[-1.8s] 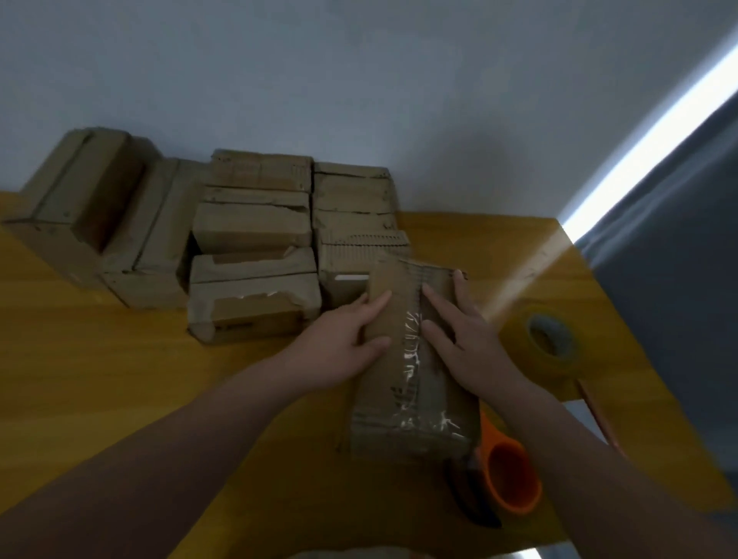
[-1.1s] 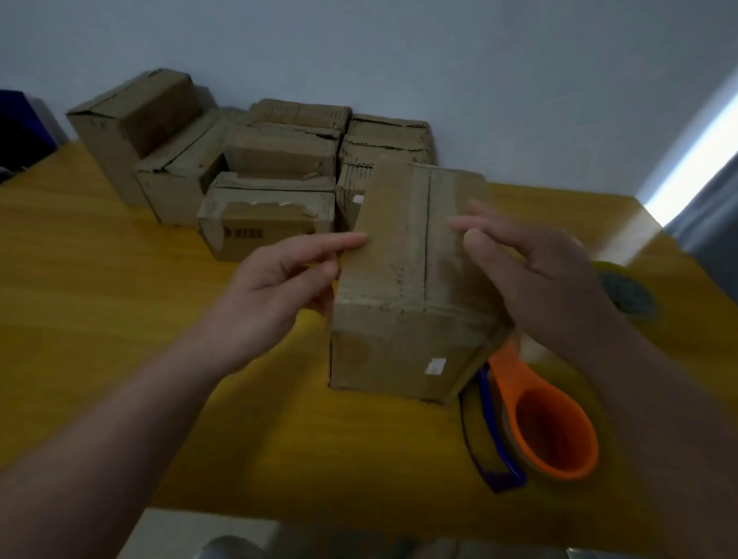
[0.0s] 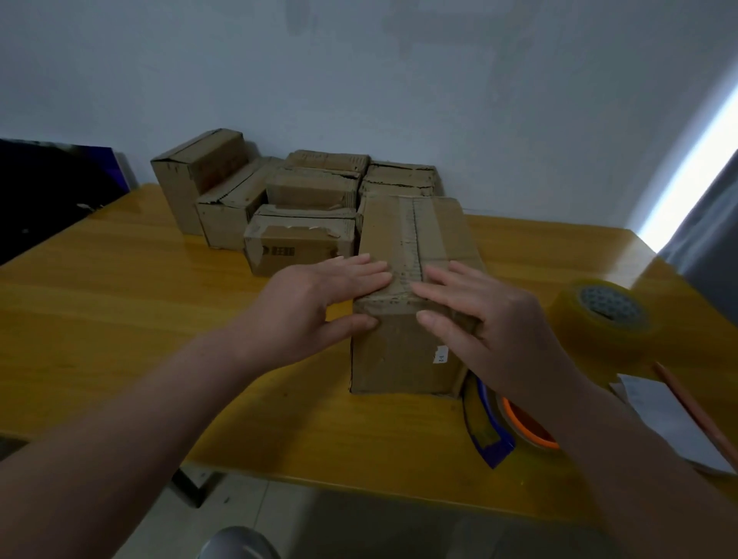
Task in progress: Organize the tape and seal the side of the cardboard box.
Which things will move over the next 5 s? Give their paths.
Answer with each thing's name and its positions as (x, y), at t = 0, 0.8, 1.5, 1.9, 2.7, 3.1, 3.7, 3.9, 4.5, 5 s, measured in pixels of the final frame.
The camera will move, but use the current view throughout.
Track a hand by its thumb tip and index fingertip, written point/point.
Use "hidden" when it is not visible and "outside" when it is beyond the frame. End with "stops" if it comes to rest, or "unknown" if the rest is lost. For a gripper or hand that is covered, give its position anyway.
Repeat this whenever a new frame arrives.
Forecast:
large taped cardboard box: (413, 296) (422, 285) (424, 286) (433, 288) (422, 289) (420, 288) (421, 285) (422, 287) (425, 297) (395, 329)
orange and blue tape dispenser: (517, 424) (517, 424) (517, 424) (517, 424) (517, 424) (517, 424) (517, 424) (517, 424) (516, 396) (560, 364)
left hand: (376, 322)/(387, 270) (422, 333)/(443, 284) (469, 293)/(454, 302) (466, 294)/(467, 291) (411, 270)/(427, 258) (395, 237)/(419, 263) (386, 210)/(418, 264) (387, 214)/(421, 266) (499, 266)/(443, 228) (415, 342)/(428, 242)
right hand: (420, 312)/(411, 280) (504, 316)/(497, 248) (407, 374)/(474, 307) (450, 389)/(471, 300) (470, 367)/(448, 280) (412, 352)/(377, 280) (384, 355)/(344, 294) (392, 355)/(353, 293) (470, 425)/(483, 383) (561, 327)/(532, 316)

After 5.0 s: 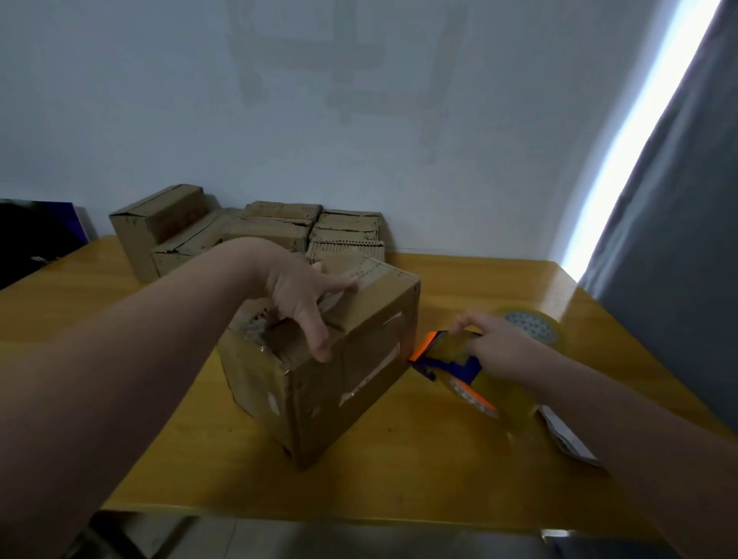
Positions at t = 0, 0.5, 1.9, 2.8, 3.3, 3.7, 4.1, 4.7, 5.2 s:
large taped cardboard box: (321, 355) (325, 362) (430, 321) (421, 315) stops
orange and blue tape dispenser: (479, 380) (496, 371) (526, 265) (503, 250) (500, 250) (491, 249) (497, 253) (525, 268) (556, 329)
left hand: (335, 364)/(356, 279) (338, 357)/(370, 271) (389, 323)/(431, 286) (432, 267)/(432, 254) (413, 203)/(419, 233) (408, 219)/(409, 236) (413, 226)/(411, 227) (366, 239)/(369, 244) (350, 276)/(339, 292)
right hand: (472, 347)/(448, 339) (465, 352)/(487, 325) (535, 262)/(567, 202) (508, 236)/(537, 191) (512, 246)/(532, 187) (497, 246)/(511, 182) (504, 255)/(505, 196) (514, 268)/(491, 194) (541, 338)/(521, 255)

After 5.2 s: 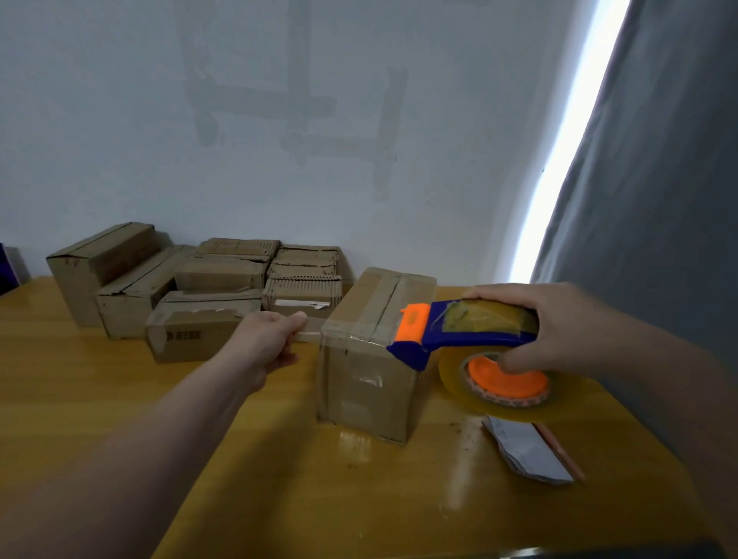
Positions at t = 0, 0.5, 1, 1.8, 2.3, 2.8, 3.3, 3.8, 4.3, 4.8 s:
orange and blue tape dispenser: (490, 357) (490, 378) (483, 382) (551, 404) (529, 409) (506, 427) (478, 399) (473, 411) (433, 426) (433, 426)
left hand: (306, 314)/(295, 331) (323, 338)/(320, 347) (315, 319)/(329, 302) (379, 380)/(399, 320) (388, 378)/(414, 322) (389, 370)/(415, 320) (371, 351)/(404, 317) (377, 366)/(395, 340) (385, 368)/(395, 357) (383, 372)/(400, 351)
right hand: (479, 365)/(457, 291) (481, 395)/(467, 316) (483, 402)/(466, 323) (552, 423)/(518, 337) (503, 400)/(471, 344) (464, 424)/(445, 371) (448, 380)/(454, 353) (433, 370)/(436, 351) (379, 426)/(409, 367) (403, 410)/(405, 367)

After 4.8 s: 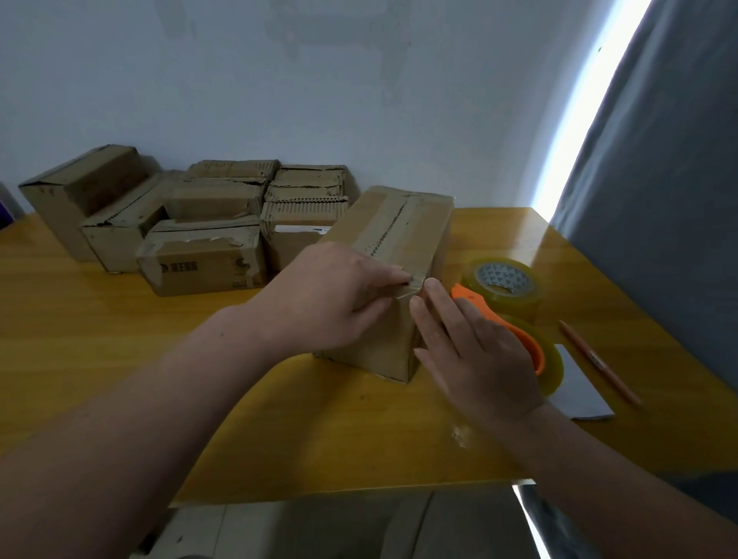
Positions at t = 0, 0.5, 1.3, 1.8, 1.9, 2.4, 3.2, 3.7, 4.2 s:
large taped cardboard box: (386, 280) (383, 279) (375, 281) (369, 283) (367, 283) (368, 285) (356, 294) stops
left hand: (394, 299)/(414, 275) (392, 285)/(391, 288) (354, 288)/(349, 221) (356, 317)/(298, 235) (362, 308)/(291, 223) (366, 316)/(324, 238) (299, 292)/(313, 276) (277, 261)/(311, 250) (270, 250)/(311, 240)
right hand: (418, 340)/(420, 294) (418, 323)/(403, 291) (394, 302)/(398, 254) (356, 239)/(355, 243) (360, 218)/(357, 225) (358, 212)/(354, 217) (335, 310)/(334, 277) (372, 352)/(347, 282) (327, 348)/(302, 269)

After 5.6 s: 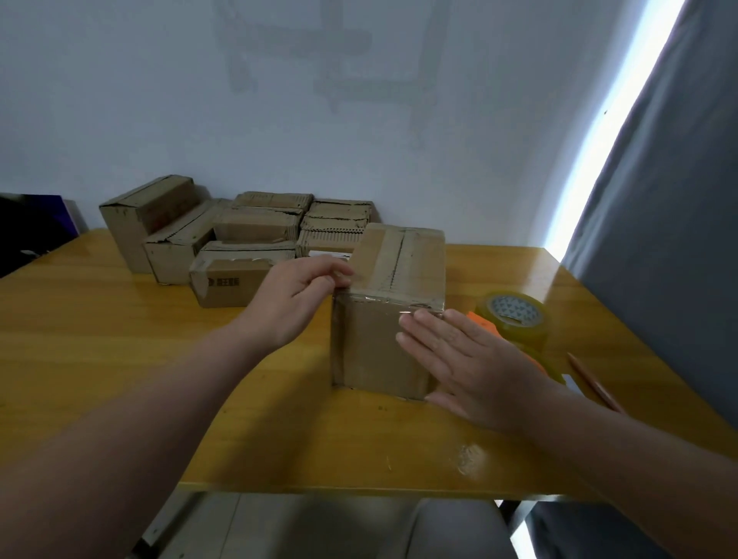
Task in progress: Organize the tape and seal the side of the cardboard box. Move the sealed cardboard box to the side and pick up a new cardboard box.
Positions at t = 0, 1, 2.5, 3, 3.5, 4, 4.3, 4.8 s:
large taped cardboard box: (390, 311) (396, 315) (535, 233) (549, 225) (540, 232) stops
orange and blue tape dispenser: (507, 348) (507, 348) (507, 348) (507, 348) (542, 327) (486, 319) (487, 315) (521, 305)
small cardboard box with white label: (327, 246) (327, 246) (405, 256) (428, 265) (411, 306) (387, 318) (379, 326) (375, 317)
roll of clear yellowish tape: (511, 319) (511, 319) (511, 319) (511, 319) (511, 319) (511, 319) (508, 325) (504, 335)
left hand: (330, 276)/(357, 270) (321, 287)/(322, 285) (422, 253)/(406, 237) (438, 270)/(431, 233) (425, 304)/(408, 257) (394, 323)/(379, 272) (380, 333)/(376, 276) (440, 331)/(450, 280)
right hand: (423, 386)/(405, 323) (341, 310)/(400, 258) (508, 220)/(534, 211) (517, 219)/(527, 207) (459, 345)/(494, 351) (492, 315)/(476, 304) (481, 308)/(490, 302) (513, 294)/(532, 282)

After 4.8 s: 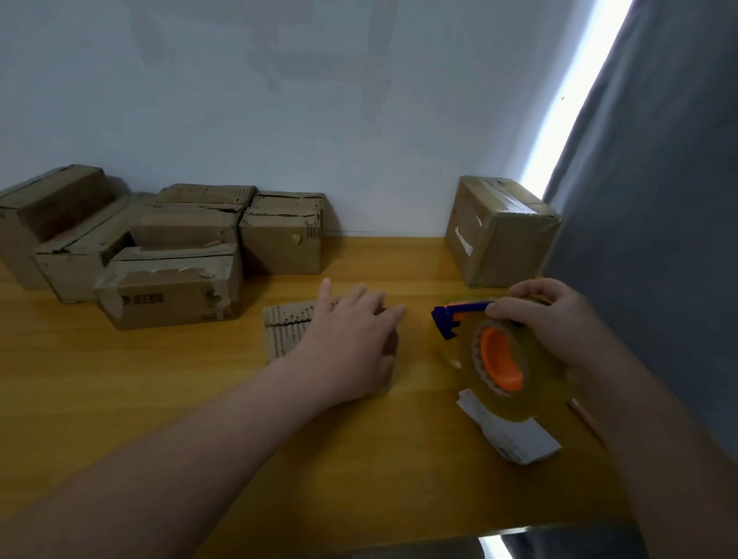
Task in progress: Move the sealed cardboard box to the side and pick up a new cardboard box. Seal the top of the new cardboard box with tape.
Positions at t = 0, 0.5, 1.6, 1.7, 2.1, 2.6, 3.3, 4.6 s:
orange and blue tape dispenser: (498, 355) (545, 346) (460, 314) (439, 324) (428, 340) (435, 275) (396, 295) (400, 304)
small cardboard box with white label: (323, 346) (329, 335) (333, 357) (331, 355) (322, 370) stops
roll of clear yellowish tape: (470, 340) (464, 356) hidden hidden hidden (444, 335) stops
left hand: (400, 351)/(410, 291) (476, 347)/(475, 302) (393, 332)/(353, 277) (367, 357)/(334, 286) (332, 391)/(333, 299) (334, 390)/(325, 295) (259, 275)/(282, 300) (258, 337)/(262, 360)
right hand: (480, 308)/(498, 291) (542, 314)/(552, 277) (470, 296)/(493, 262) (441, 309)/(465, 276) (414, 336)/(437, 309) (431, 290)/(432, 208) (383, 301)/(356, 223) (352, 300)/(318, 251)

